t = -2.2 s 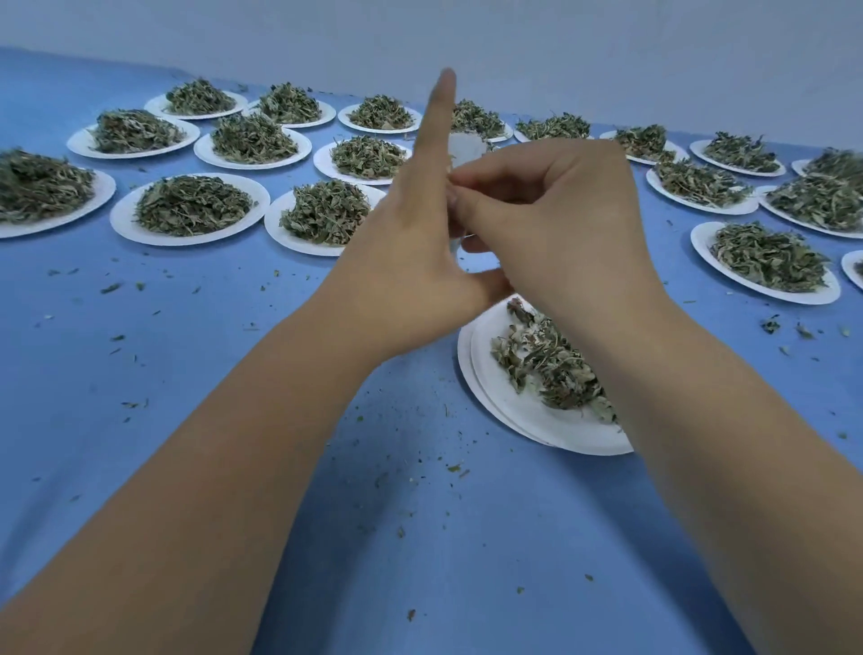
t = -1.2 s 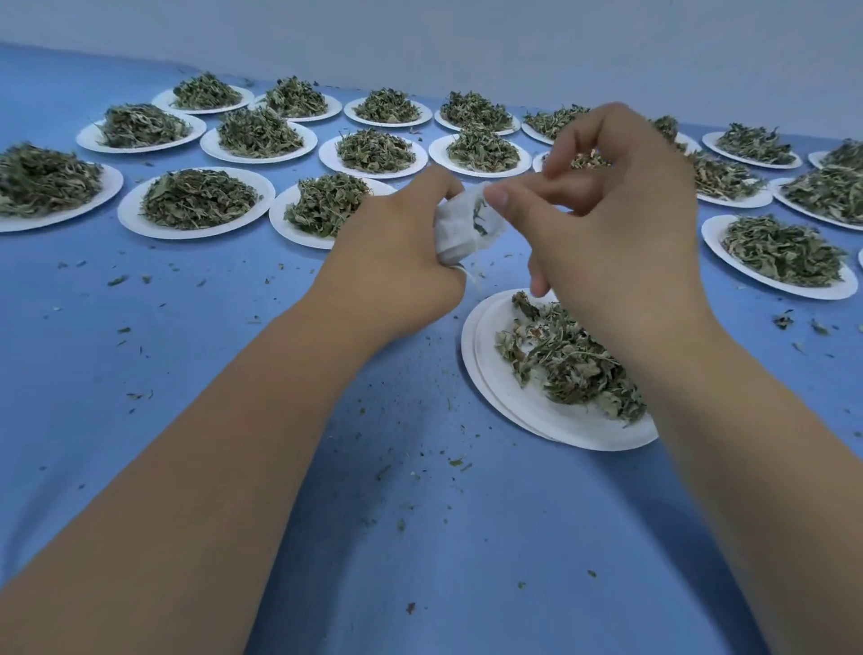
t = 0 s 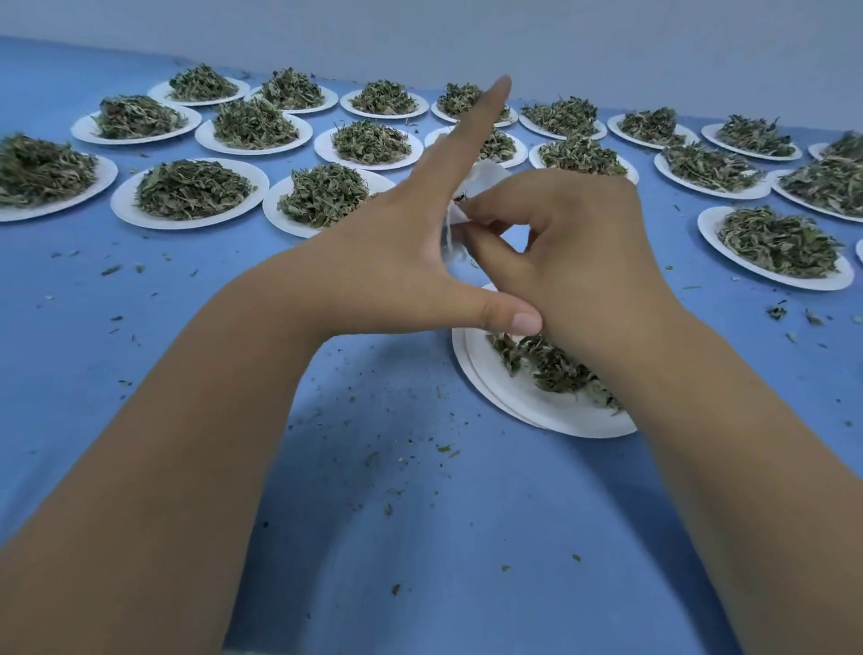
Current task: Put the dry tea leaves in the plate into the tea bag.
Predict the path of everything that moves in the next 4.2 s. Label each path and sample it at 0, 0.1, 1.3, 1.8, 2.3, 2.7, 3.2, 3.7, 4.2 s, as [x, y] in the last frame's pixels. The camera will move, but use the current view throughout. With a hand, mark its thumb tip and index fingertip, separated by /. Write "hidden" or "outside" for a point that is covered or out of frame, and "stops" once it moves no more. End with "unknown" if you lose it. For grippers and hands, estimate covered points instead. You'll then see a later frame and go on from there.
white drawstring tea bag: [465, 203] [459, 203] [460, 230] [458, 231] [468, 274] [477, 247] [479, 249] [455, 232] [453, 275]
bunch of dry tea leaves: [553, 365] [553, 365] [553, 365] [553, 365] [553, 365] [553, 365] [543, 342] [546, 337] [538, 340]
left hand: [540, 319]/[502, 77] [534, 324]/[503, 91] [464, 247]/[454, 249] [476, 262]/[477, 236] [454, 309]/[480, 265] [466, 271]/[454, 257] [473, 272]/[458, 257] [425, 256]/[436, 222] [393, 278]/[426, 268]
right hand: [481, 222]/[462, 228] [471, 213]/[456, 232] [452, 215]/[490, 296] [472, 218]/[458, 275] [539, 399]/[523, 292] [557, 380]/[553, 267] [500, 373]/[504, 292] [505, 353]/[511, 283] [507, 370]/[502, 299]

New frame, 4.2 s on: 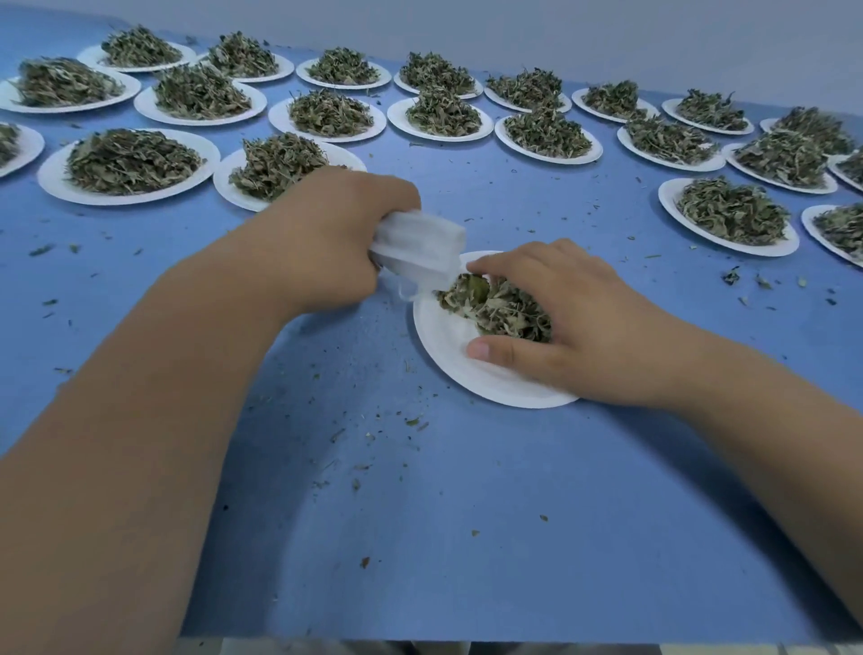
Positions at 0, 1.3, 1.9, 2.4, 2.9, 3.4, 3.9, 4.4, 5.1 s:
white drawstring tea bag: [418, 247] [446, 244] [453, 242] [449, 231] [446, 230] [454, 250] [470, 238] [500, 224] [525, 237]
bunch of dry tea leaves: [502, 305] [533, 222] [529, 229] [524, 212] [508, 228] [495, 248] [515, 242] [529, 249] [530, 328]
left hand: [356, 252]/[389, 241] [463, 274]/[473, 206] [457, 266]/[464, 224] [465, 248]/[392, 245] [473, 238]/[421, 244] [488, 249]/[467, 251] [472, 282]/[508, 189] [500, 247]/[493, 230] [510, 274]/[476, 233]
right hand: [474, 341]/[468, 270] [480, 232]/[492, 204] [489, 241]/[483, 210] [486, 219]/[516, 191] [457, 245]/[491, 231] [468, 265]/[498, 238] [501, 258]/[493, 194] [511, 253]/[510, 224] [539, 243]/[542, 235]

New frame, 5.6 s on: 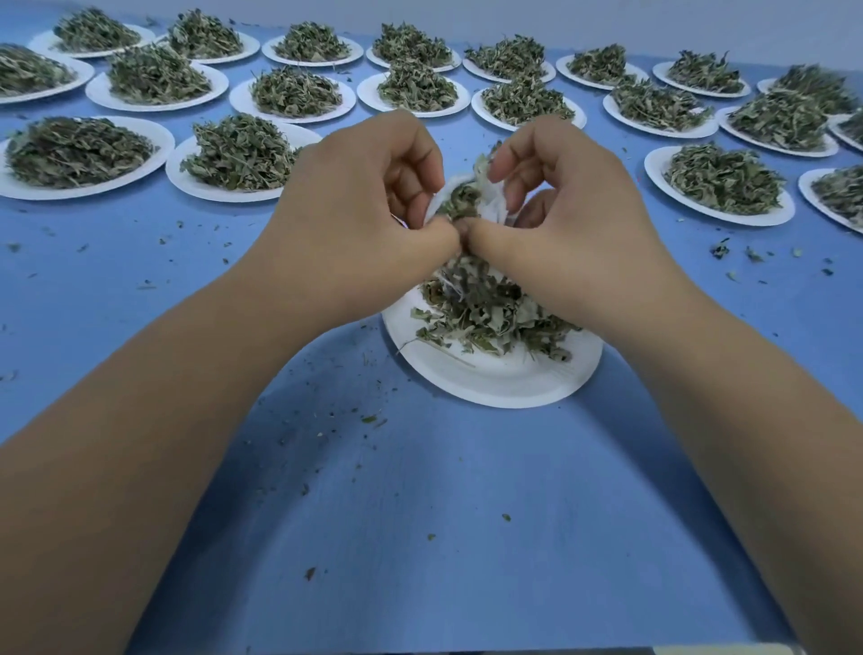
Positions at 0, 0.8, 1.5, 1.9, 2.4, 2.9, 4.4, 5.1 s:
white drawstring tea bag: [469, 205] [460, 205] [488, 213] [467, 215] [461, 217] [457, 216] [439, 215] [429, 211]
left hand: [445, 225]/[438, 198] [438, 223]/[436, 202] [463, 231]/[471, 204] [418, 203]/[445, 188] [450, 202]/[446, 178] [437, 209]/[437, 187] [436, 300]/[452, 131] [419, 285]/[443, 62]
right hand: [469, 224]/[491, 180] [450, 229]/[493, 216] [495, 229]/[498, 196] [478, 212]/[478, 179] [486, 205]/[491, 158] [480, 198]/[499, 157] [464, 200]/[487, 180] [466, 200]/[487, 182]

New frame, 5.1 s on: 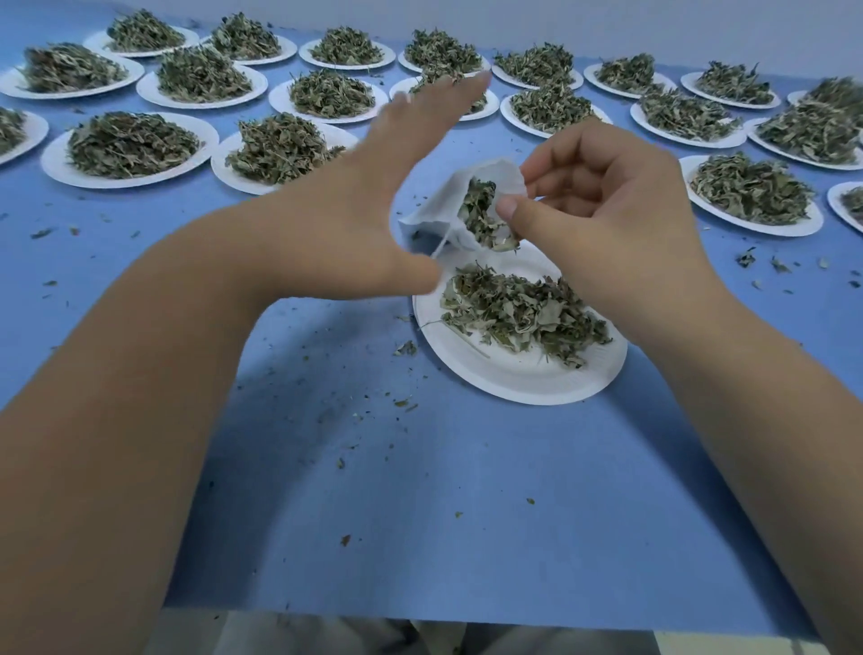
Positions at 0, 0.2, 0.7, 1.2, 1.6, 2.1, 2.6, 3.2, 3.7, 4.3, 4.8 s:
white drawstring tea bag: [465, 209] [472, 212] [469, 189] [451, 194] [433, 199] [442, 199] [445, 204] [453, 208] [444, 212] [456, 215] [471, 227]
bunch of dry tea leaves: [522, 311] [522, 311] [522, 311] [522, 311] [522, 311] [501, 301] [479, 298] [485, 296] [539, 188] [530, 205] [537, 216]
left hand: [454, 278]/[489, 69] [512, 308]/[515, 64] [488, 244]/[463, 182] [452, 233]/[451, 186] [420, 225]/[429, 199] [434, 231]/[426, 215] [442, 232]/[421, 225] [436, 230]/[428, 223] [412, 229]/[432, 201] [423, 234]/[437, 208] [420, 242]/[449, 208]
right hand: [501, 199]/[522, 183] [494, 205]/[512, 185] [523, 175]/[544, 155] [513, 211]/[528, 176] [489, 268]/[468, 256] [469, 325]/[462, 269] [448, 328]/[445, 269] [448, 307]/[455, 293] [497, 195]/[504, 207] [474, 223]/[477, 209] [465, 235]/[481, 223]

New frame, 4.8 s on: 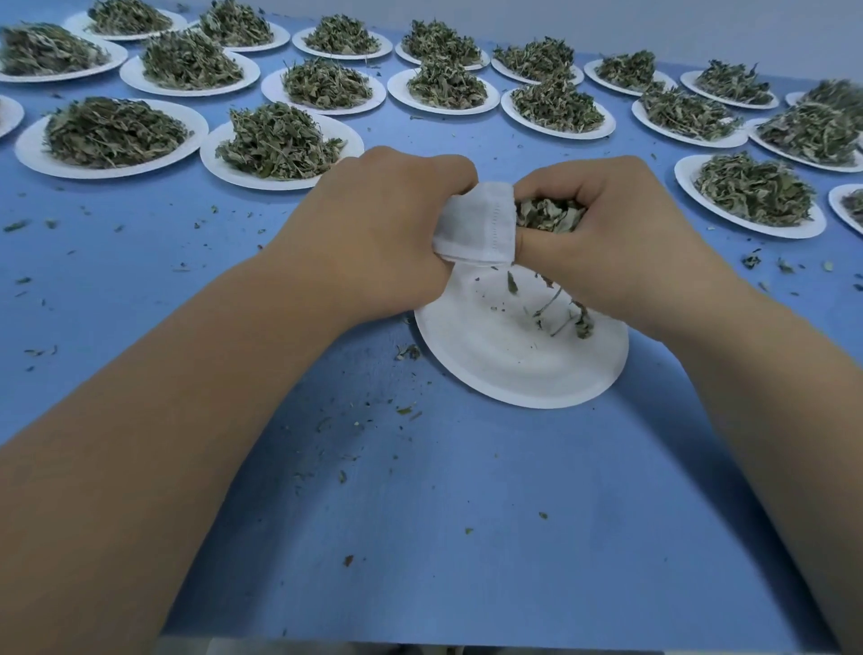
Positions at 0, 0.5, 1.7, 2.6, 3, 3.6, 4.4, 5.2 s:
white drawstring tea bag: [476, 224] [478, 218] [475, 229] [491, 250] [472, 218] [455, 193] [393, 170] [408, 163]
bunch of dry tea leaves: [550, 215] [556, 218] [533, 234] [553, 313] stops
left hand: [423, 240]/[453, 204] [495, 254]/[470, 200] [476, 249]/[450, 230] [482, 259]/[490, 236] [492, 236]/[499, 159] [484, 237]/[490, 53] [441, 206]/[430, 187] [419, 230]/[443, 199]
right hand: [472, 233]/[489, 221] [504, 235]/[494, 205] [490, 219]/[500, 217] [496, 239]/[522, 216] [526, 257]/[498, 207] [496, 222]/[484, 191] [435, 152]/[433, 83] [471, 117]/[461, 121]

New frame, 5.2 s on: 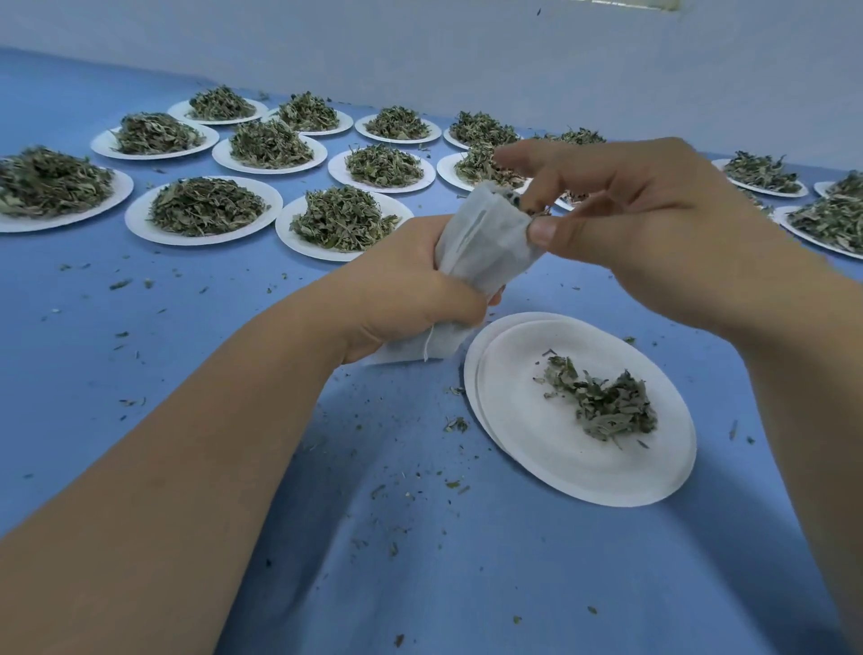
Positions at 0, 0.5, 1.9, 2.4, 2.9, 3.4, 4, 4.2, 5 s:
white drawstring tea bag: [469, 257] [465, 256] [511, 307] [508, 301] [501, 295] [504, 296] [504, 303] [506, 302] [495, 297]
bunch of dry tea leaves: [604, 401] [604, 401] [610, 340] [581, 289] [543, 294] [562, 290] [554, 306] [551, 311] hidden
left hand: [474, 313]/[494, 283] [489, 309]/[501, 269] [493, 333]/[517, 302] [493, 325]/[510, 294] [483, 320]/[492, 285] [499, 317]/[513, 279] [531, 349]/[514, 293] [522, 344]/[499, 302] [505, 317]/[491, 292]
right hand: [531, 228]/[521, 229] [536, 215]/[514, 228] [580, 360]/[573, 356] [549, 309]/[553, 282] [552, 307]/[515, 305] [535, 295]/[554, 276] [538, 321]/[519, 299] [558, 321]/[527, 290] [538, 310]/[512, 289]

